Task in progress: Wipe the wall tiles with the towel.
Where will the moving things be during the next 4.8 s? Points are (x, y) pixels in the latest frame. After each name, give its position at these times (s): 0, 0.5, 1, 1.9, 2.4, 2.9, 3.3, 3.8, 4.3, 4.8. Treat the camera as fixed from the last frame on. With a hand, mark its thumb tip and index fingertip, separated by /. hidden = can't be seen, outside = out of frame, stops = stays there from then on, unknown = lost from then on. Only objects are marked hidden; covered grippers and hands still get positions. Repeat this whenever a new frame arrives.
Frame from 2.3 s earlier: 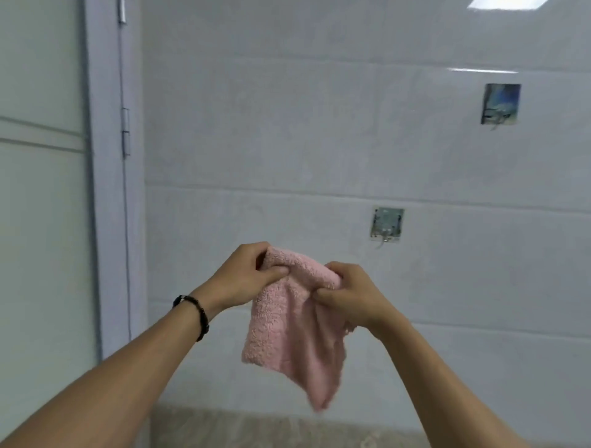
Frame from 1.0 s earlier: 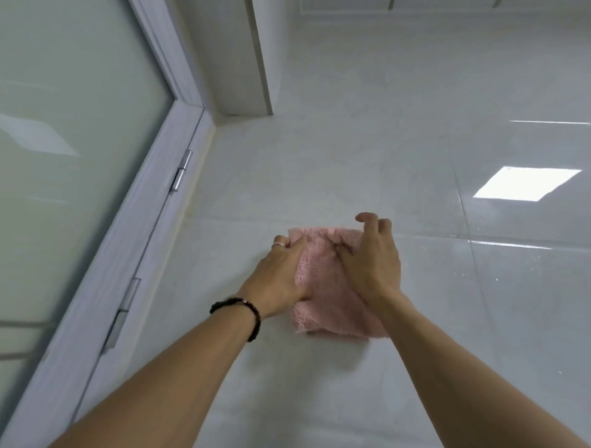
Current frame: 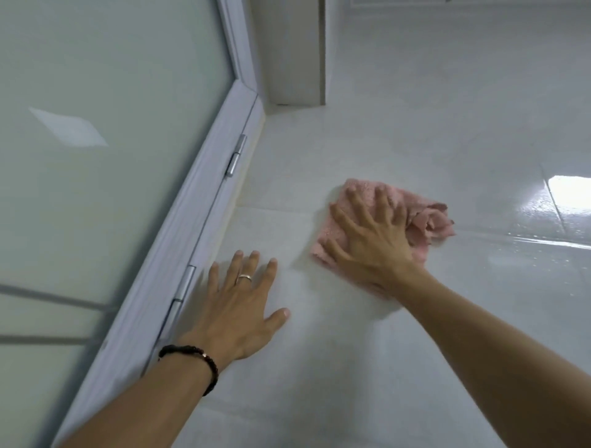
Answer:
pink towel: (377, 235) (294, 242) (274, 254) (285, 286) (264, 322) (308, 339) (337, 356) (415, 305) (418, 308) (510, 252)
left hand: (287, 300)/(272, 248) (276, 312)/(236, 253) (236, 351)/(215, 286) (183, 378)/(186, 297) (188, 368)/(185, 296) (223, 370)/(219, 306) (256, 372)/(241, 320) (325, 360)/(307, 304) (374, 322)/(347, 272) (436, 320)/(405, 266)
right hand: (323, 238)/(334, 200) (260, 251)/(258, 207) (229, 273)/(228, 234) (236, 302)/(245, 256) (208, 344)/(221, 290) (263, 365)/(261, 305) (294, 385)/(284, 328) (364, 314)/(370, 266) (379, 331)/(363, 284) (464, 249)/(464, 212)

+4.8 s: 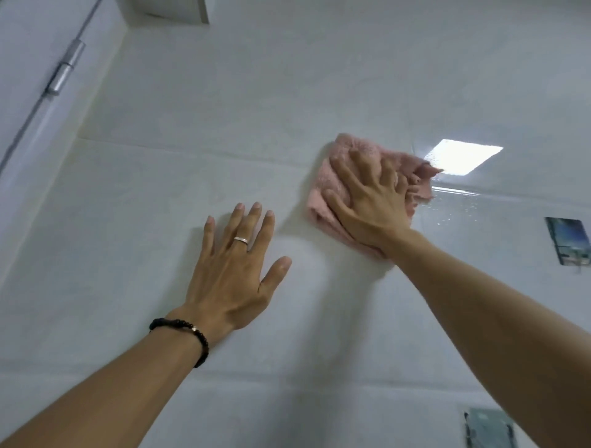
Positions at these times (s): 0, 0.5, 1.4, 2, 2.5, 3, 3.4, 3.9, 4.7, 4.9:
pink towel: (367, 192) (377, 228) (339, 316) (353, 331) (421, 322) (427, 224) (463, 224) (504, 199) (500, 185) (471, 233)
left hand: (284, 255)/(268, 206) (337, 250)/(318, 208) (236, 343)/(229, 289) (300, 334)/(289, 281) (370, 339)/(341, 286) (399, 260)/(366, 218) (440, 263)/(408, 222) (447, 262)/(412, 218) (419, 249)/(378, 202) (454, 257)/(413, 212)
right hand: (328, 189)/(334, 154) (338, 237)/(338, 191) (297, 336)/(298, 279) (307, 345)/(313, 285) (392, 352)/(370, 299) (391, 228)/(388, 187) (433, 231)/(424, 190) (469, 186)/(475, 157) (469, 168)/(468, 145) (439, 248)/(423, 212)

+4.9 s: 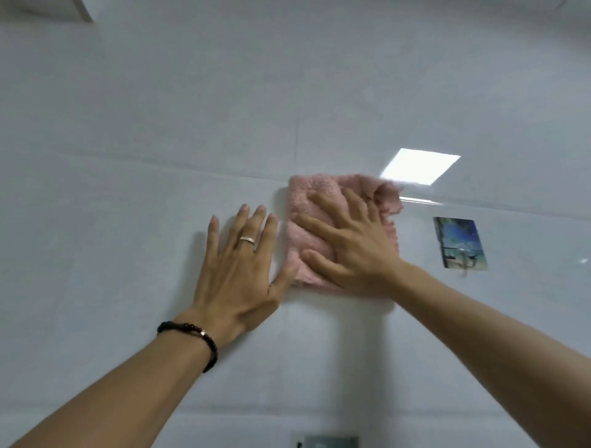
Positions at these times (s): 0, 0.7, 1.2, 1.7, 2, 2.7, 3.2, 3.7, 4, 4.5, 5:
pink towel: (343, 233) (402, 268) (393, 257) (360, 296) (406, 288) (450, 287) (469, 352) (528, 311) (545, 310) (508, 224) (547, 226)
left hand: (295, 257)/(272, 209) (331, 288)/(306, 243) (297, 324)/(276, 269) (279, 355)/(264, 299) (311, 357)/(296, 297) (404, 329)/(371, 277) (440, 336)/(399, 281) (466, 338)/(424, 284) (481, 321)/(440, 271) (514, 292)/(466, 241) (545, 303)/(500, 247)
right hand: (306, 250)/(297, 211) (361, 284)/(352, 235) (353, 261)/(352, 219) (308, 300)/(320, 248) (361, 293)/(366, 245) (415, 305)/(402, 259) (436, 383)/(412, 323) (490, 326)/(472, 280) (510, 324)/(487, 279) (476, 220)/(467, 190) (516, 221)/(515, 190)

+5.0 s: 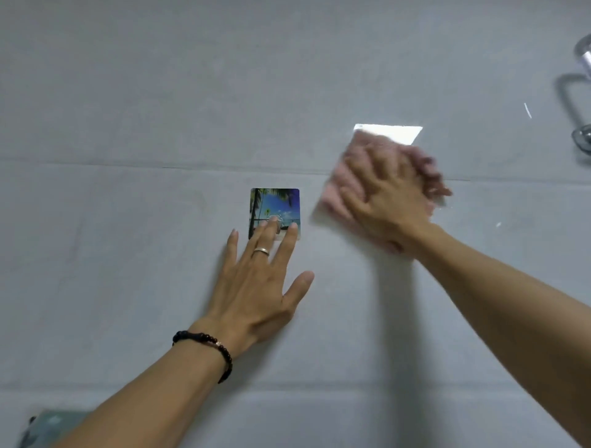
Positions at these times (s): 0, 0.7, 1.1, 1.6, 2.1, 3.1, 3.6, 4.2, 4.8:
pink towel: (381, 188) (358, 277) (363, 282) (407, 254) (400, 310) (480, 207) (393, 175) (488, 236) (525, 252)
left hand: (307, 269)/(291, 214) (285, 301)/(272, 257) (283, 308)/(272, 266) (306, 315)/(286, 271) (318, 331)/(296, 283) (403, 263)/(376, 216) (376, 247)/(342, 203) (419, 272)/(381, 226) (481, 296)/(438, 251)
right hand: (345, 186)/(353, 153) (320, 296)/(314, 253) (324, 293)/(326, 250) (360, 259)/(369, 214) (347, 327)/(357, 268) (436, 197)/(445, 164) (352, 178)/(363, 139) (448, 241)/(440, 200) (484, 254)/(475, 212)

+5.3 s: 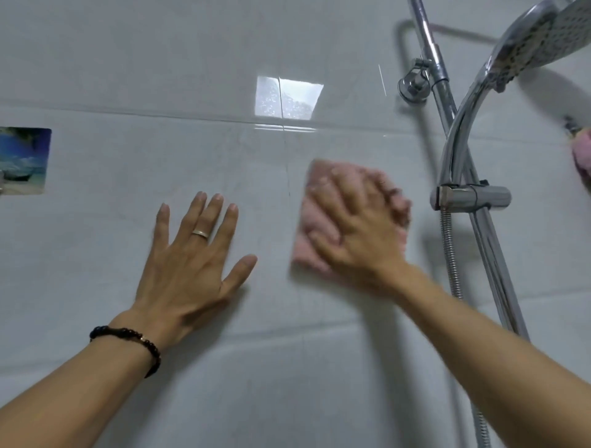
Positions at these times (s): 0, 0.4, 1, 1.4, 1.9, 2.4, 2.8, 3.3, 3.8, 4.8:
pink towel: (350, 222) (378, 267) (330, 364) (335, 414) outside outside outside outside outside outside
left hand: (250, 253)/(230, 206) (269, 329)/(250, 272) (247, 432)/(231, 358) outside/(230, 426) outside outside outside outside outside outside
right hand: (312, 227)/(318, 187) (337, 277)/(338, 231) (284, 376)/(290, 313) (285, 416)/(298, 353) outside outside/(286, 442) outside/(251, 427) outside outside outside

